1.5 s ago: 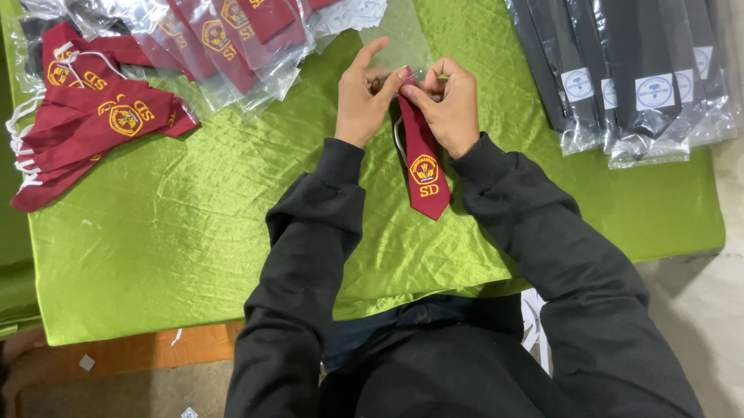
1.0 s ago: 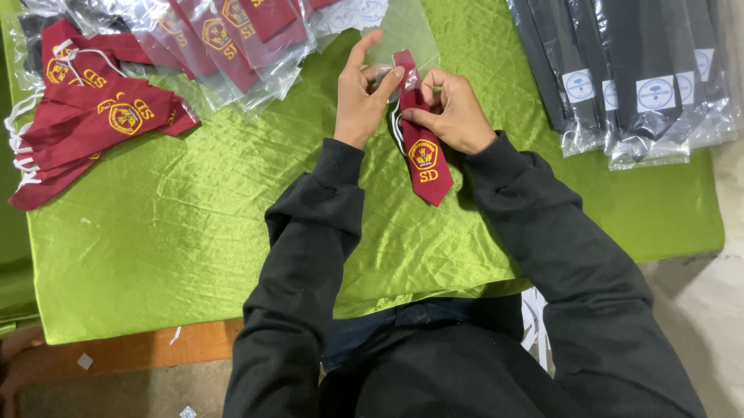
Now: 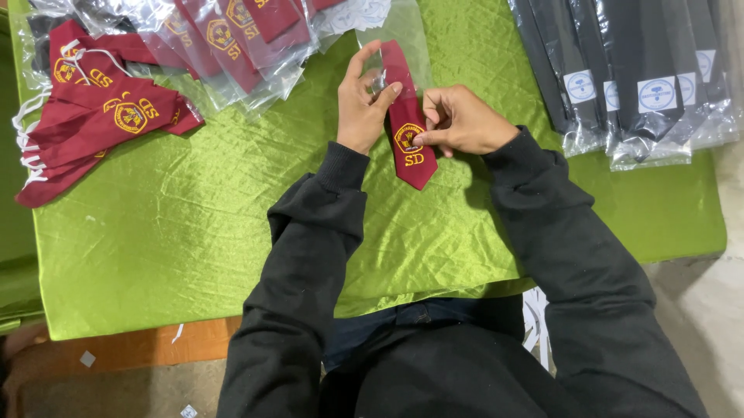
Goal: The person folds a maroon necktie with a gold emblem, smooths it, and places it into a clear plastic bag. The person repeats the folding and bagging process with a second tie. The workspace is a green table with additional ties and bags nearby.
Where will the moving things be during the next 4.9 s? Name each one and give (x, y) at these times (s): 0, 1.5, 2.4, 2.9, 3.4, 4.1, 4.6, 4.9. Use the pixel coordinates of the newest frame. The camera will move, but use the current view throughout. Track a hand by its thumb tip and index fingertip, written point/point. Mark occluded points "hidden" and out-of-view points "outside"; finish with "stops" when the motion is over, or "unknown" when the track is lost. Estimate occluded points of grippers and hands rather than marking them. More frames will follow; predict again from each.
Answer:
maroon necktie with gold emblem: (406, 116) (396, 55) (401, 40) (401, 44) (403, 51) (414, 88) (406, 93) (402, 97)
clear plastic bag: (393, 44) (390, 49) (398, 52) (398, 58) (400, 66) (404, 94) (400, 100) (396, 102)
left hand: (400, 82)/(382, 44) (400, 85)/(379, 50) (408, 106)/(394, 63) (393, 91)/(384, 70) (396, 89)/(385, 73) (400, 130)/(381, 94) (395, 159)/(356, 106) (405, 160)/(354, 103)
right hand: (412, 136)/(441, 119) (408, 133)/(422, 117) (416, 105)/(423, 102) (420, 109)/(424, 108) (399, 143)/(419, 120) (427, 87)/(432, 70) (370, 153)/(352, 113) (399, 81)/(399, 39)

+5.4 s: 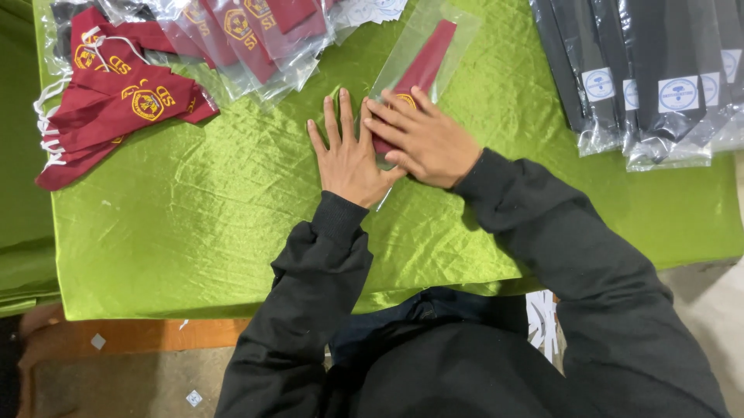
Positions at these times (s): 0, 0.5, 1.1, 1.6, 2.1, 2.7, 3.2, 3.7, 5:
maroon necktie with gold emblem: (413, 86) (416, 91) (439, 106) (410, 85) (399, 56) outside (304, 14) (206, 30) (191, 62)
clear plastic bag: (409, 93) (410, 97) (428, 118) (401, 103) (393, 71) (408, 40) (319, 44) (228, 48) (205, 70)
maroon necktie with gold emblem: (128, 114) (128, 114) (128, 114) (128, 114) (128, 114) (128, 114) (128, 114) (128, 114) (163, 120)
left hand: (413, 157)/(366, 96) (420, 164)/(369, 100) (406, 145)/(386, 107) (405, 131)/(393, 87) (382, 124)/(370, 73) (405, 126)/(355, 73) (414, 137)/(373, 79) (380, 140)/(380, 109) (213, 102)/(206, 99)
right hand: (390, 143)/(373, 102) (423, 57)/(434, 17) (466, 32)/(483, 15) (413, 90)/(415, 44) (407, 86)/(415, 30) outside unknown

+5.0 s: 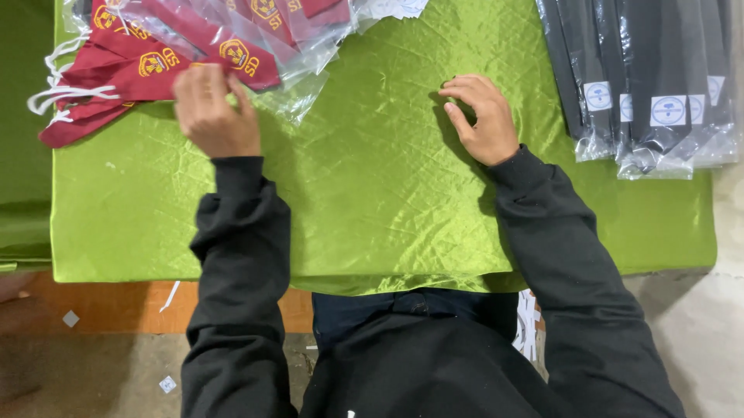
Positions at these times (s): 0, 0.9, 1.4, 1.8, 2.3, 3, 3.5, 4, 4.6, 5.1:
maroon necktie with gold emblem: (180, 86) (432, 99) (430, 97) (429, 98) (418, 96) (396, 109) (384, 109) stops
left hand: (231, 75)/(225, 70) (428, 129)/(400, 82) (441, 139)/(404, 84) (439, 141)/(422, 90) (456, 140)/(440, 108) (411, 100)/(430, 85) (396, 96)/(415, 79) (394, 95)/(410, 74) stops
right hand: (446, 103)/(442, 94) (416, 139)/(422, 96) (431, 134)/(441, 88) (429, 136)/(431, 93) (469, 99)/(478, 96) (446, 110)/(462, 72) (419, 132)/(433, 80) (426, 134)/(435, 83) (417, 139)/(429, 89) (415, 148)/(425, 91)

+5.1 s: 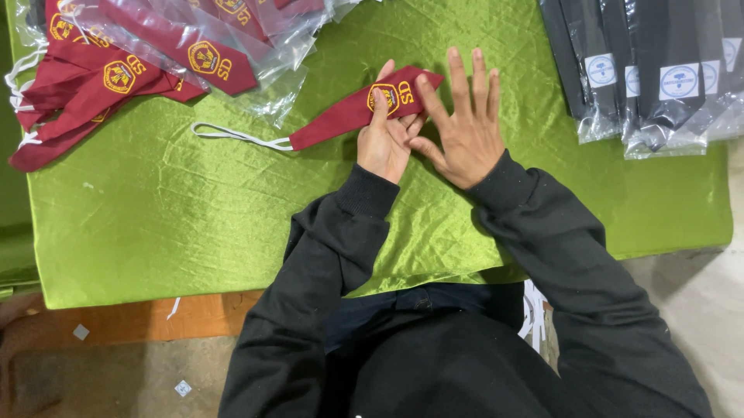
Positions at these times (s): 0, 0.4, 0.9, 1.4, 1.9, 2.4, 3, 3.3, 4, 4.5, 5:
maroon necktie with gold emblem: (365, 107) (364, 107) (370, 109) (373, 108) (365, 106) (361, 107) (359, 108) (364, 107) (367, 106) (372, 108) (385, 102)
left hand: (376, 90)/(390, 63) (374, 89)/(390, 63) (387, 92)/(404, 70) (391, 93)/(405, 68) (383, 93)/(403, 72) (371, 90)/(391, 68) (370, 90)/(386, 66) (381, 94)/(393, 83) (371, 92)/(401, 84) (385, 92)/(405, 68) (374, 91)/(399, 70)
right hand: (404, 147)/(409, 84) (399, 153)/(395, 97) (409, 137)/(415, 74) (408, 133)/(412, 75) (417, 129)/(431, 67) (405, 142)/(411, 80) (407, 143)/(407, 86) (410, 133)/(420, 67) (401, 149)/(402, 82) (397, 154)/(398, 84) (393, 155)/(391, 92)

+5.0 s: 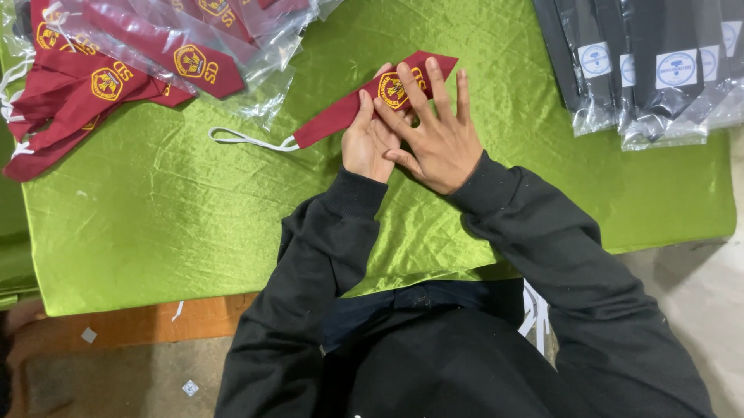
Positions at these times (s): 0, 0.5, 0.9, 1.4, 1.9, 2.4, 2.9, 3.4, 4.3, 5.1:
maroon necktie with gold emblem: (375, 100) (367, 96) (377, 99) (378, 98) (380, 99) (385, 99) (374, 98) (382, 99) (413, 80) (403, 88)
left hand: (364, 89)/(388, 67) (351, 89)/(378, 62) (368, 91)/(394, 76) (367, 91)/(404, 79) (366, 91)/(395, 68) (367, 89)/(406, 79) (357, 88)/(395, 74) (371, 89)/(399, 68) (377, 92)/(384, 81) (362, 91)/(394, 74)
right hand: (384, 154)/(379, 90) (389, 152)/(385, 89) (392, 139)/(404, 67) (388, 146)/(392, 81) (412, 110)/(431, 50) (392, 136)/(397, 74) (394, 134)/(394, 75) (430, 97)/(445, 59) (430, 95)/(409, 70) (383, 137)/(389, 77)

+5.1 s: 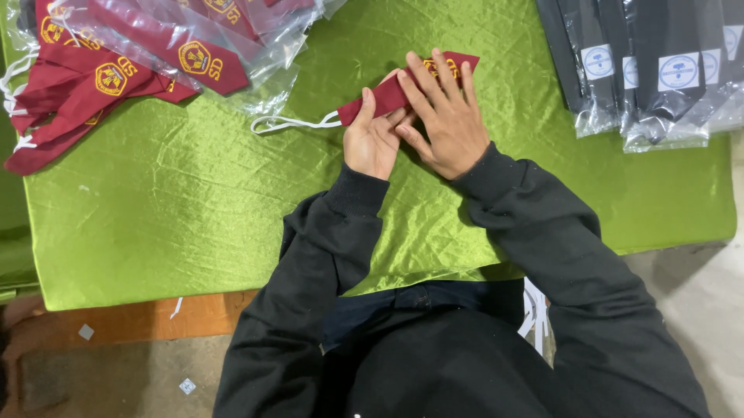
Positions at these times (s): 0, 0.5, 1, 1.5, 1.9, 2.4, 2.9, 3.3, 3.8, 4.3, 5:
maroon necktie with gold emblem: (409, 86) (409, 82) (408, 76) (402, 70) (404, 74) (418, 85) (418, 84) (415, 76) (406, 77) (464, 71) (467, 85)
left hand: (369, 88)/(401, 73) (359, 86)/(402, 73) (352, 86)/(391, 74) (343, 86)/(380, 74) (351, 86)/(388, 74) (363, 83)/(413, 74) (363, 84)/(411, 68) (356, 86)/(402, 74) (349, 85)/(388, 62) (406, 97)/(413, 88) (409, 99)/(437, 95)
right hand: (389, 135)/(396, 75) (384, 147)/(387, 89) (390, 152)/(398, 83) (390, 148)/(403, 78) (387, 152)/(395, 84) (381, 171)/(382, 93) (384, 155)/(391, 81) (397, 133)/(415, 64) (418, 124)/(427, 130) (455, 79)/(447, 69) (445, 84)/(423, 91)

